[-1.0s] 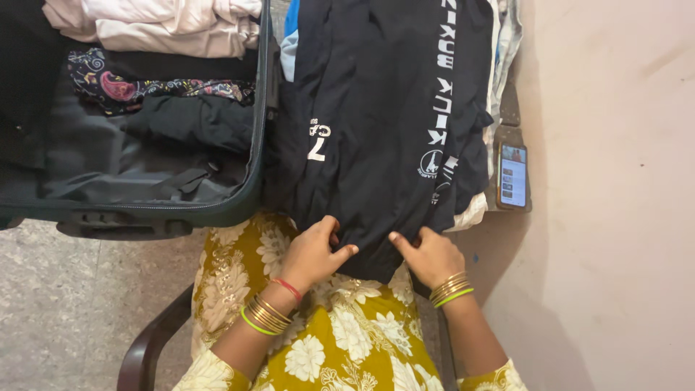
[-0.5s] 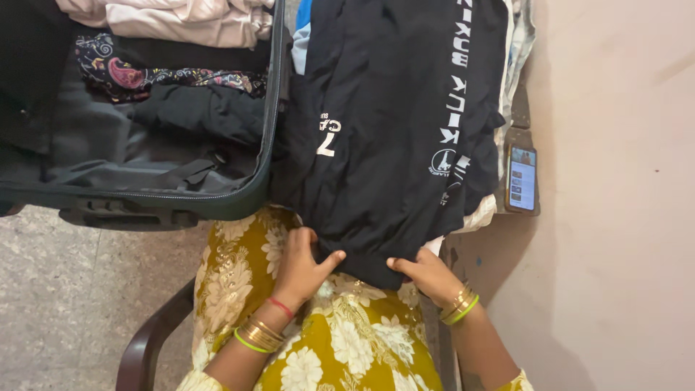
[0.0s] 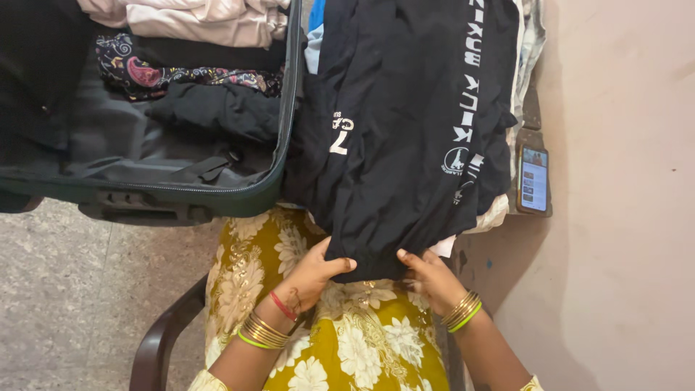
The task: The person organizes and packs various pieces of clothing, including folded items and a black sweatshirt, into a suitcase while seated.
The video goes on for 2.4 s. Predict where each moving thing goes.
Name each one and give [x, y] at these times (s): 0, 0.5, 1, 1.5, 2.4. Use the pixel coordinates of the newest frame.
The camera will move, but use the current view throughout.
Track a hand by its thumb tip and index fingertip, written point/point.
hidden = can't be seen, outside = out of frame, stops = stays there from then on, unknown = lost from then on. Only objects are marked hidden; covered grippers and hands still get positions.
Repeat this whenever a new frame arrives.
black sweatpants with white KICK BOXING lettering: [404, 134] [401, 135] [399, 139] [393, 141] [387, 145]
left hand: [354, 262]/[361, 238] [354, 259]/[353, 228] [344, 274]/[355, 238] [342, 271]/[347, 238] [336, 274]/[338, 247]
right hand: [401, 252]/[401, 255] [399, 270]/[395, 256] [402, 281]/[396, 275] [397, 277]/[388, 270] [507, 205]/[533, 187]

